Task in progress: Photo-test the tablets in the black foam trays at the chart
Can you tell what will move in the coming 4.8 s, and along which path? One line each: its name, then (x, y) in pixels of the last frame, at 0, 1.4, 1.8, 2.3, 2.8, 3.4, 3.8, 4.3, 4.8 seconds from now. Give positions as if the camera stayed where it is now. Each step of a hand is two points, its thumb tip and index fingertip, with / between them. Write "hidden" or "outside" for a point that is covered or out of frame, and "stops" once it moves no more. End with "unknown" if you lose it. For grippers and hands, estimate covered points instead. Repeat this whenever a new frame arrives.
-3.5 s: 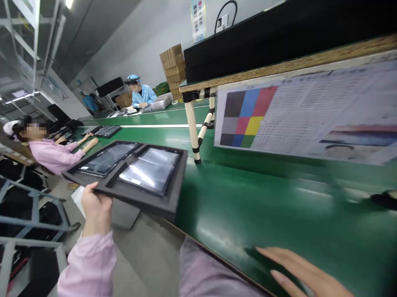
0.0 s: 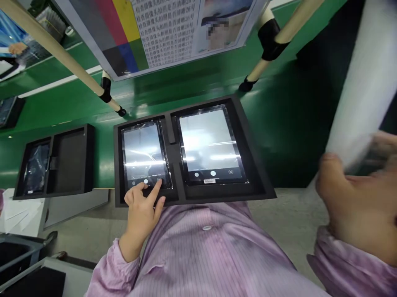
black tablet with film: (145, 157) (145, 163) (127, 136) (142, 124) (140, 125) (150, 179) (143, 170) (145, 162) (98, 216)
black tablet with film: (210, 145) (210, 145) (210, 145) (210, 145) (210, 145) (210, 145) (210, 145) (209, 146) (201, 132)
white foam strip: (363, 91) (317, 147) stops
left hand: (158, 196)/(160, 182) (121, 178)/(121, 161) (91, 188)/(88, 163) (160, 178)/(87, 155) (148, 183)/(94, 153) (116, 184)/(113, 162) (114, 178)/(112, 164) (123, 163)/(124, 158) (157, 194)/(133, 150)
right hand: (317, 153)/(361, 125) (208, 168)/(200, 152) (207, 160)/(179, 136) (216, 139)/(181, 140) (220, 134)/(175, 133) unknown

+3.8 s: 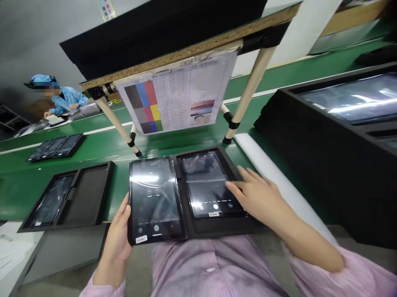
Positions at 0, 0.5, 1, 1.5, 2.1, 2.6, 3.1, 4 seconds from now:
black tablet with film: (155, 200) (156, 194) (135, 217) stops
black tablet with film: (210, 183) (206, 182) (197, 168) (172, 157) (170, 158) (169, 179) (192, 186) (205, 188)
left hand: (132, 204)/(129, 193) (137, 193)/(138, 190) (172, 207)/(154, 178) (178, 198)/(135, 180) (182, 198)/(133, 183) (134, 189)/(135, 174) (159, 190)/(154, 177) (146, 197)/(150, 190)
right hand: (223, 182)/(225, 181) (218, 184)/(224, 175) (230, 190)/(224, 162) (214, 164)/(191, 165) (213, 166)/(187, 166) (223, 182)/(202, 152) (237, 164)/(228, 132) (212, 187)/(202, 180)

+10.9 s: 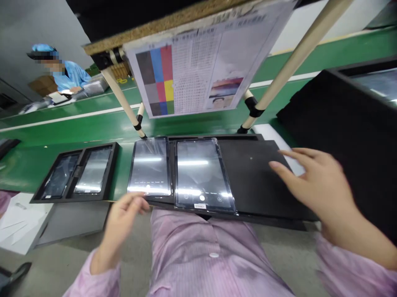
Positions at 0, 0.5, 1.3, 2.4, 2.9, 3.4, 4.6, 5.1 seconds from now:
white foam strip: (279, 145) (279, 145) (279, 145) (243, 170) (269, 188) (299, 209) hidden hidden
flat black foam board: (242, 180) (208, 175) stops
black tablet with film: (150, 167) (152, 170) (170, 171) stops
black tablet with film: (202, 175) (204, 176) (243, 177) (240, 177) stops
left hand: (142, 195)/(143, 193) (131, 164)/(134, 160) (154, 163)/(149, 160) (162, 202)/(168, 194) (135, 198)/(140, 192) (199, 205)/(208, 202) (196, 214)/(210, 207) (179, 211)/(182, 197)
right hand: (266, 161)/(272, 153) (228, 159)/(231, 155) (273, 162)/(261, 161) (291, 193)/(269, 178) unknown

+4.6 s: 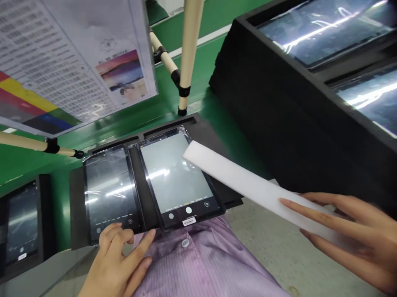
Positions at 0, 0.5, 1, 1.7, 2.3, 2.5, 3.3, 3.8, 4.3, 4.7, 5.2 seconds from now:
black tablet with film: (112, 194) (112, 194) (112, 194) (119, 193) (70, 181) (81, 179) (77, 186) (77, 234) (102, 207) (92, 214) (92, 214)
left hand: (137, 248)/(150, 233) (124, 246)/(125, 227) (79, 237)/(71, 217) (74, 223)/(88, 201) (40, 263)/(14, 229) (103, 235)/(0, 241) (84, 248)/(17, 232) (38, 259)/(39, 225) (59, 231)/(69, 206) (148, 233)/(139, 202) (133, 228)/(131, 191)

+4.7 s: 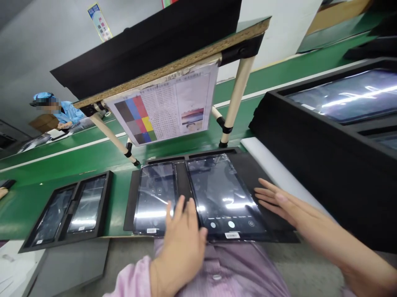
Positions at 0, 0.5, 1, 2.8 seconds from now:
black tablet with film: (223, 196) (224, 191) (160, 174) (199, 194)
left hand: (199, 226)/(191, 201) (196, 207)/(184, 192) (169, 212)/(125, 189) (162, 201)/(156, 186)
right hand: (271, 189)/(258, 180) (239, 178)/(237, 167) (203, 168)/(179, 165) unknown

